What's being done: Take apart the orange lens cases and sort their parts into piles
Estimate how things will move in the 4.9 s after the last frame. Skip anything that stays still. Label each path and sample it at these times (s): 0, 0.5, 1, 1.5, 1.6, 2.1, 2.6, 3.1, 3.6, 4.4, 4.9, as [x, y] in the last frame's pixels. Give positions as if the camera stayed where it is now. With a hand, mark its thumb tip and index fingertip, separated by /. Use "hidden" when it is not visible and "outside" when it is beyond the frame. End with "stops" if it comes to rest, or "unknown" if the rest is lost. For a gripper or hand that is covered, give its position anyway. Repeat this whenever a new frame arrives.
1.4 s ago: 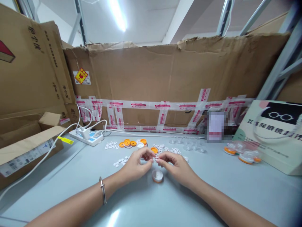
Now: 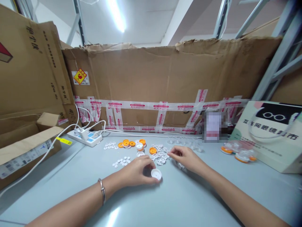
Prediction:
white inner cap of lens case: [156, 174] [157, 175] [156, 174] [156, 172] [156, 171] [155, 169] [159, 161] [157, 148] [152, 148] stops
left hand: [158, 181]/[156, 173] [158, 183]/[157, 174] [157, 180]/[158, 174] [157, 182]/[157, 173] [158, 185]/[156, 171] [157, 179]/[157, 164] [157, 168]/[160, 161] [137, 146]/[139, 143] [137, 145]/[140, 143] [153, 174]/[157, 177] [152, 172]/[155, 177]
right hand: [168, 154]/[171, 158] [201, 137]/[199, 138] [225, 144]/[227, 146] [186, 144]/[188, 148] [166, 158]/[169, 157] [157, 176]/[157, 172] [158, 164]/[158, 159] [156, 149]/[158, 147] [152, 149]/[154, 145] [154, 184]/[154, 176] [154, 184]/[155, 176]

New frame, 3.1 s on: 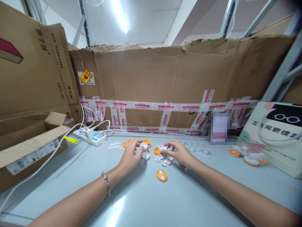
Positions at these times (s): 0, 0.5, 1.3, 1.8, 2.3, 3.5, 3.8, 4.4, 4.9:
left hand: [143, 146]/[145, 143] [143, 146]/[146, 143] [160, 175]/[164, 178] [158, 173]/[161, 178] [156, 173]/[161, 178] [161, 176]/[157, 176] [163, 177]/[161, 178] [134, 156]/[133, 161] [159, 177]/[159, 176]
right hand: [161, 150]/[163, 147] [157, 149]/[159, 145] [161, 185]/[161, 177] [161, 185]/[161, 177] [163, 184]/[162, 178] [163, 184]/[165, 182] [163, 184]/[163, 180] [160, 184]/[156, 175] [160, 185]/[158, 178]

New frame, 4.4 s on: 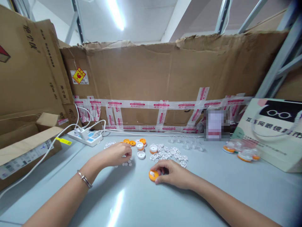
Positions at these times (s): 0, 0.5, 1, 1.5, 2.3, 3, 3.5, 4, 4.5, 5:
left hand: [128, 156]/[128, 161] [153, 177]/[153, 175] [151, 173]/[153, 175] [150, 175]/[149, 176] [135, 159]/[135, 162] [152, 174]/[153, 176] [152, 173]/[153, 176] [152, 173]/[154, 176] [153, 174]/[150, 175] [153, 174]/[149, 177]
right hand: [154, 184]/[150, 174] [154, 184]/[152, 177] [153, 184]/[153, 178] [154, 183]/[152, 177] [153, 184]/[150, 174] [155, 184]/[155, 178] stops

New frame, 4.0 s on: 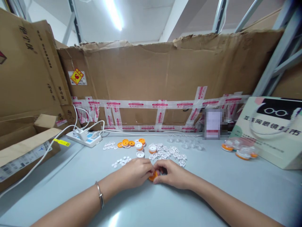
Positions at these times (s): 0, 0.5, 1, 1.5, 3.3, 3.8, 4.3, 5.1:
orange lens case lid: [153, 176] [154, 176] [155, 176] [153, 175] [101, 148] [102, 148] stops
orange lid with white inner cap: [243, 156] [243, 156] [243, 156] [243, 156] [243, 156] [243, 156] [245, 157] [161, 175]
clear plastic cup: [245, 150] [245, 150] [245, 150] [245, 150] [245, 150] hidden hidden [162, 166]
left hand: [152, 173]/[153, 176] [152, 174]/[149, 175] [152, 174]/[149, 177] [101, 153]/[103, 157] [101, 146]/[100, 148] unknown
right hand: [154, 184]/[154, 178] [154, 182]/[155, 177] [154, 182]/[154, 178] [154, 182]/[151, 175] [165, 151]/[163, 154] [228, 142]/[234, 142] [241, 146]/[240, 147] [157, 168]/[159, 166]

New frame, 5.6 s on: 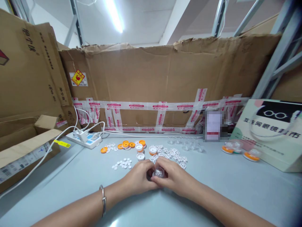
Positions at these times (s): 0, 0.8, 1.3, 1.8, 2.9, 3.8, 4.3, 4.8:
clear plastic cup: [159, 172] [175, 145] [200, 149] [197, 154] stops
white lens basket holder: hidden [159, 177] [159, 176] [158, 177] [159, 158] [156, 162] [158, 166] [157, 162]
left hand: [159, 184]/[154, 179] [166, 194]/[160, 178] [164, 192]/[160, 178] [165, 192]/[159, 178] [163, 192]/[162, 173] [154, 165]/[159, 160] [155, 169]/[159, 168] [155, 164]/[157, 160]
right hand: [155, 177]/[158, 175] [172, 145]/[174, 142] [197, 154]/[196, 150] [164, 163]/[172, 161] [161, 160]/[157, 157] [155, 159]/[152, 164] [158, 165]/[157, 175] [156, 164]/[155, 167]

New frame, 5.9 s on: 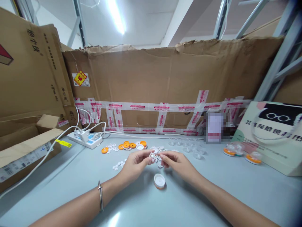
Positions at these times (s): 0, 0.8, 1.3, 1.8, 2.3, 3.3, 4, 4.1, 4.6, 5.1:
white lens basket holder: [158, 156] [156, 164] [158, 166] [158, 165] [157, 161] [159, 155] [185, 158] hidden hidden hidden
left hand: [154, 158]/[156, 153] [156, 166]/[156, 165] [155, 169]/[157, 168] [156, 169]/[159, 167] [154, 163]/[155, 159] [151, 160]/[153, 156] [149, 160]/[152, 159] [148, 161]/[150, 161] [137, 152]/[145, 149] [142, 155]/[149, 155]
right hand: [159, 155]/[154, 156] [155, 162]/[154, 165] [157, 163]/[155, 171] [158, 163]/[154, 168] [159, 162]/[158, 164] [160, 154]/[167, 161] [183, 158]/[186, 160] [184, 161]/[188, 162] [165, 166]/[152, 163] [164, 168]/[150, 166]

